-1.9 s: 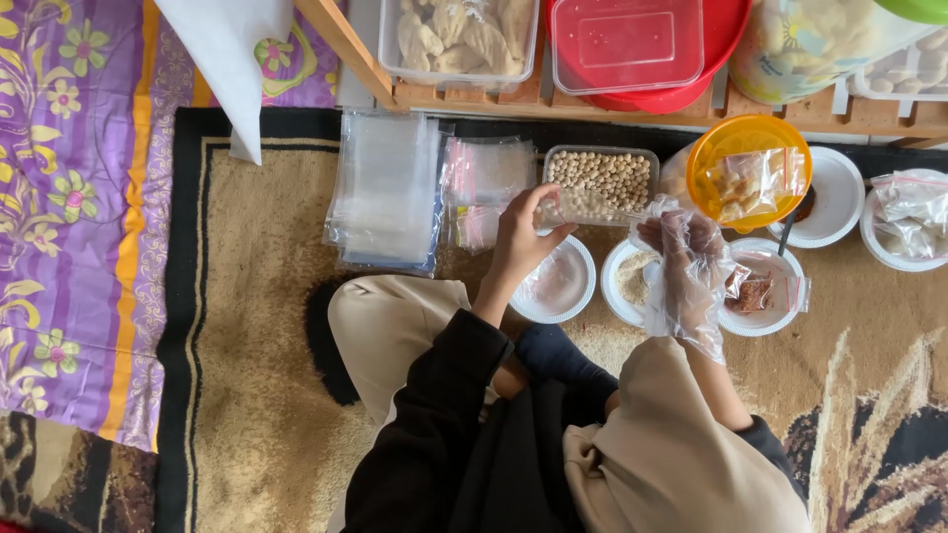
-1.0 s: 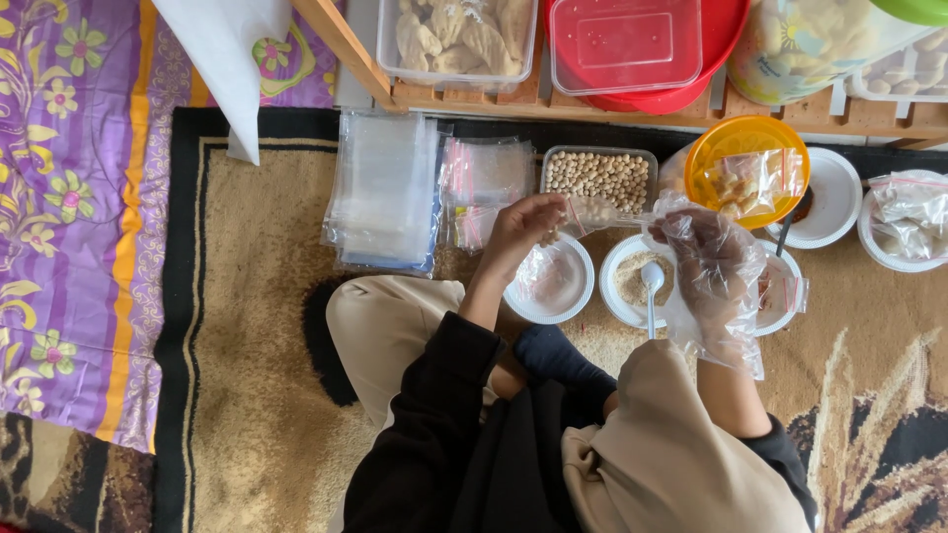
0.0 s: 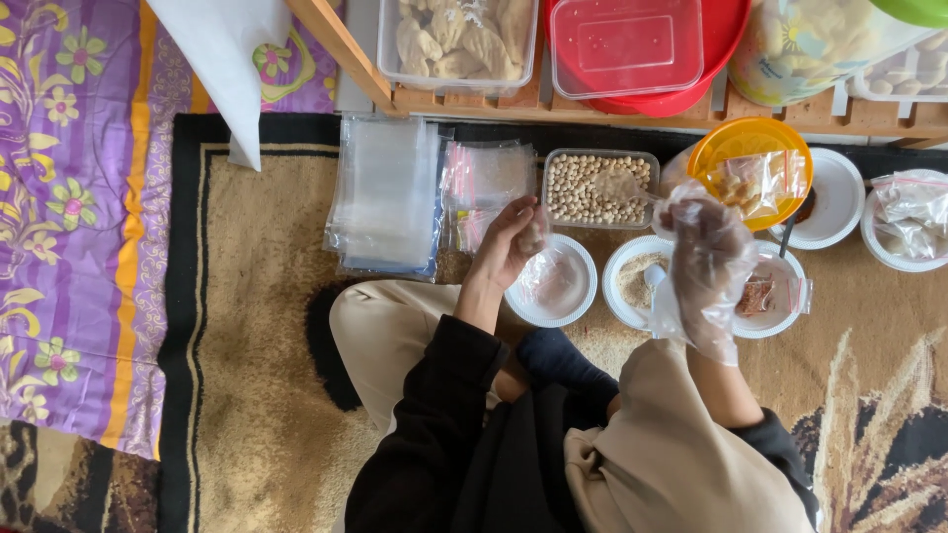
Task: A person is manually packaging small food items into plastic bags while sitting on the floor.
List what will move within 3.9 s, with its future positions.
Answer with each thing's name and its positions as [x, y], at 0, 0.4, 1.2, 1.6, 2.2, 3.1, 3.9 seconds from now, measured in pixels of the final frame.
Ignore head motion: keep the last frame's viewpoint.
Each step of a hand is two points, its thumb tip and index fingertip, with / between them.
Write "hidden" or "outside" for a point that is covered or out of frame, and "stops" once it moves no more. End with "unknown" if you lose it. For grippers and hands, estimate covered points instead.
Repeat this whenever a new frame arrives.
clear plastic spoon: [637, 194] [628, 201] [634, 193] [630, 209] stops
right hand: [685, 209]/[677, 215] [648, 205]/[648, 196] [695, 210]/[690, 214] [657, 206]/[653, 208] [667, 208]/[658, 212] [673, 205]/[670, 206] [674, 207]/[672, 208]

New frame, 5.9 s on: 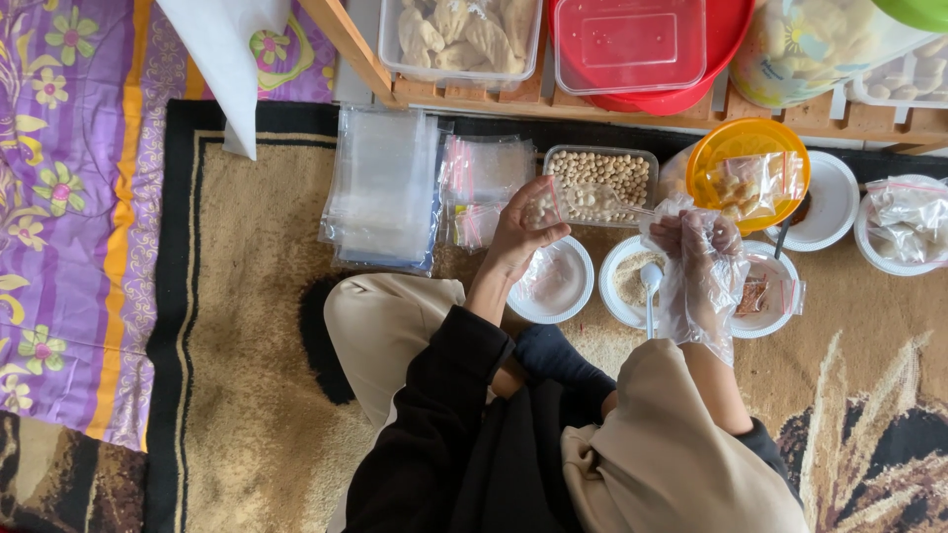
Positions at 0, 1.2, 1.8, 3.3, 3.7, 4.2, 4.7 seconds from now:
small zip bag of round beige snacks: [544, 209] [542, 207] [540, 208] [552, 217] [562, 217] [569, 212] [551, 218]
clear plastic spoon: [610, 201] [617, 204] [617, 204] [616, 216] [615, 220] [621, 220] [608, 222]
left hand: [570, 225]/[545, 170] [564, 220]/[551, 175] [563, 218]/[551, 175] [565, 224]/[561, 197] [567, 232]/[568, 196] [560, 225]/[541, 176] [553, 222]/[549, 197]
right hand: [680, 206]/[681, 212] [686, 213]/[683, 220] [694, 207]/[689, 214] [685, 223]/[686, 224] [681, 225]/[679, 225] [670, 234]/[671, 238] [656, 235]/[652, 242]

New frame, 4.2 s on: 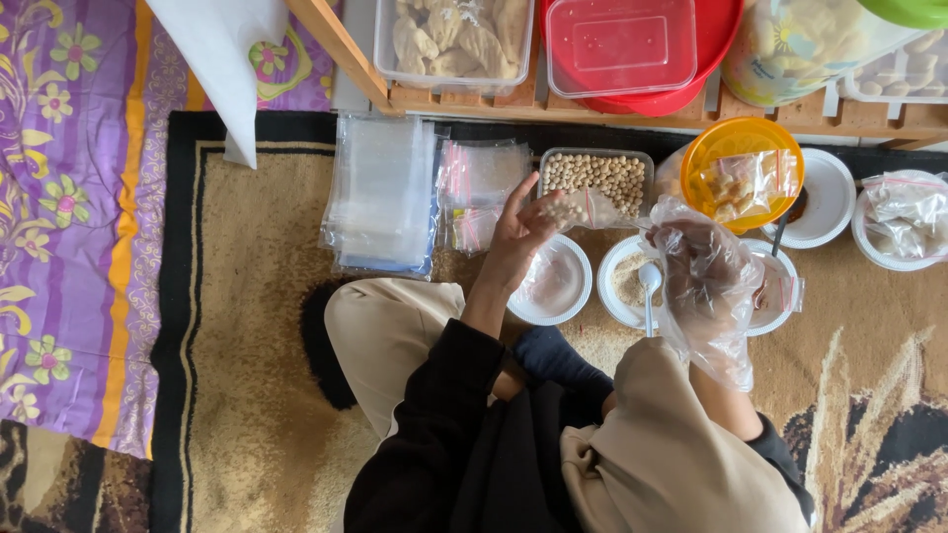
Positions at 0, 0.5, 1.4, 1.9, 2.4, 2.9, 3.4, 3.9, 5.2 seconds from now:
small zip bag of round beige snacks: [566, 212] [548, 218] [433, 236] [399, 266] [390, 255] [393, 254] [395, 253] [404, 240] [571, 305]
clear plastic spoon: [616, 218] [602, 219] [613, 145] [655, 149] [640, 280] hidden hidden hidden hidden
clear rectangular container lid: [621, 46] [621, 46] [621, 46] [617, 56] [577, 197] [595, 196] [595, 194] [592, 194] [592, 224]
left hand: [557, 225]/[537, 176] [550, 222]/[546, 198] [432, 220]/[429, 214] [393, 252]/[394, 235] [380, 239]/[380, 223] [385, 238]/[385, 223] [387, 237]/[386, 224] [410, 241]/[405, 220] [564, 316]/[554, 284]
right hand: [665, 231]/[666, 235] [650, 232]/[646, 239] [679, 163]/[647, 151] [586, 111]/[566, 85] [575, 224]/[562, 212] [590, 217]/[569, 210] [557, 234]/[567, 232] [522, 227]/[526, 205] [613, 309]/[618, 289]

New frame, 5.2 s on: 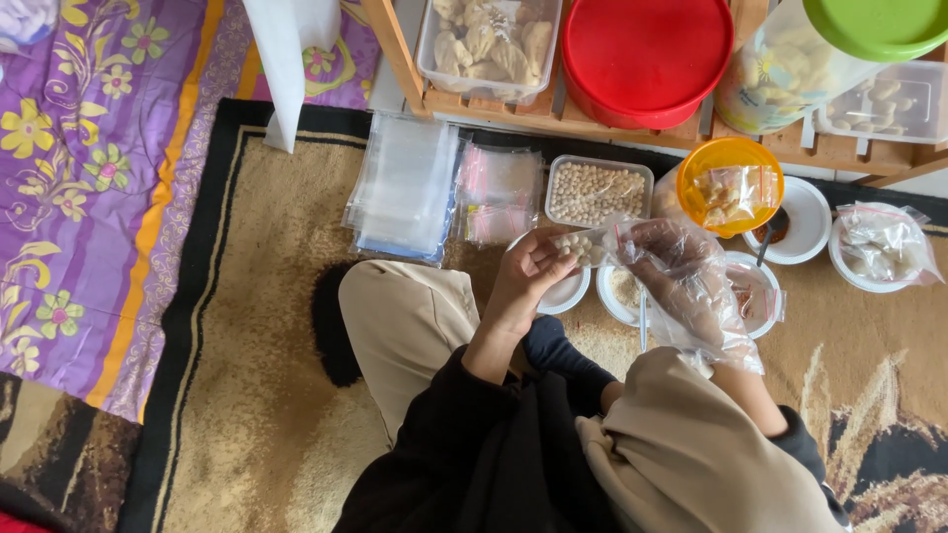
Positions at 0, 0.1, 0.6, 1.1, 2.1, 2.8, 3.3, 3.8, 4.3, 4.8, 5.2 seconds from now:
small zip bag of round beige snacks: [582, 247] [582, 249] [593, 257] [597, 259] [582, 265] [581, 270] [586, 274] [586, 276] [587, 278] [588, 275] [591, 269]
left hand: [575, 257]/[567, 234] [578, 258]/[570, 238] [576, 260]/[571, 248] [578, 265]/[573, 249] [601, 274]/[592, 253] [606, 277]/[597, 263] [608, 273]/[604, 263] [608, 278]/[602, 270] [604, 272]/[599, 268] [601, 272]/[597, 272] [601, 274]/[590, 251]
right hand: [620, 248]/[624, 232] [620, 249]/[625, 244] [624, 267]/[628, 257] [632, 264]/[634, 248] [628, 270]/[630, 249] [620, 277]/[619, 250] [620, 277]/[618, 245] [621, 282]/[617, 245] [618, 281]/[615, 243] [617, 280]/[609, 241] [624, 267]/[626, 227]

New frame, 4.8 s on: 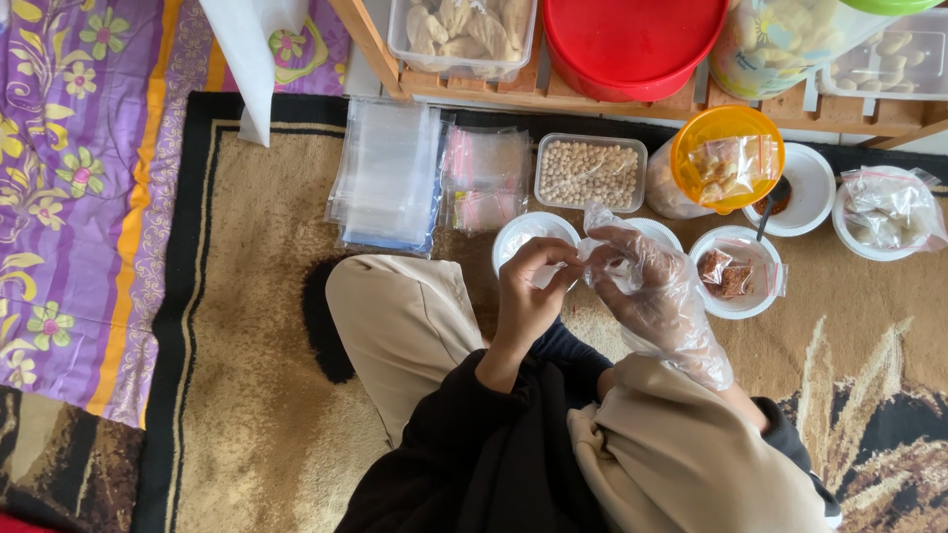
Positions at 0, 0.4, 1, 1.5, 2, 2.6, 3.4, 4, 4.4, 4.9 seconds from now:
small zip bag of round beige snacks: [570, 268] [573, 261] [579, 265] [583, 253] [576, 235] [557, 194] [553, 187] stops
small zip bag of yellowish crackers: [732, 167] [732, 167] [732, 167] [732, 167] [742, 152] [629, 167] [597, 184] stops
small zip bag of red chili powder: hidden hidden hidden hidden hidden [740, 145] [740, 145] [740, 145] [738, 158] [694, 138]
left hand: [584, 262]/[580, 264] [584, 265]/[572, 241] [594, 276]/[583, 252] [584, 260]/[560, 216] [566, 238]/[554, 209] [558, 197]/[543, 178] [554, 183]/[538, 170] [565, 195]/[544, 164] [551, 198]/[543, 169] [536, 204]/[531, 179]
right hand: [600, 273]/[589, 232] [607, 258]/[607, 216] [590, 252]/[600, 249] [610, 224]/[620, 226] [708, 149]/[753, 130] [645, 164]/[648, 140] [594, 173]/[590, 161] [648, 162]/[653, 139] [738, 159]/[763, 130] [711, 122]/[711, 138]

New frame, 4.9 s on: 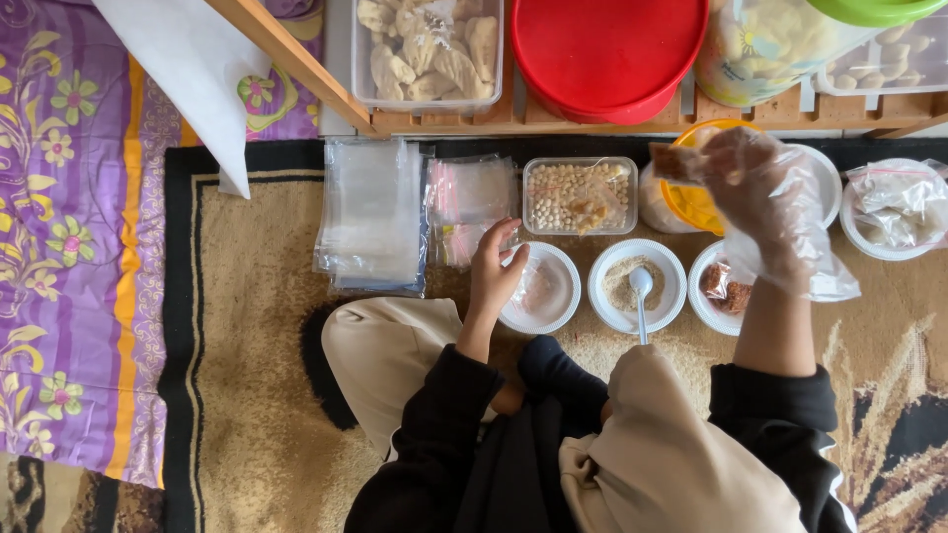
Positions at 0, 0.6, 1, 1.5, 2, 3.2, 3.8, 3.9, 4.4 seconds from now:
small zip bag of red chili powder: [687, 163] [560, 185] stops
large clear plastic bag: [372, 206] [372, 206] [372, 206] [372, 206] [367, 210] [458, 276] [464, 283] [461, 287] [447, 286]
left hand: [526, 248]/[519, 222] [442, 221]/[429, 203] [382, 243]/[339, 214] [395, 273]/[380, 243] [385, 255]/[379, 243] [470, 352]/[421, 289] [488, 350]/[452, 287] [487, 351]/[450, 288] [480, 351]/[444, 289]
right hand: [703, 153]/[704, 171] [599, 205]/[603, 174] [577, 243]/[575, 212] [515, 287]/[500, 264] [505, 295]/[492, 274] [466, 390]/[429, 335] [475, 405]/[447, 343] [470, 408]/[441, 349] [459, 405]/[430, 352]

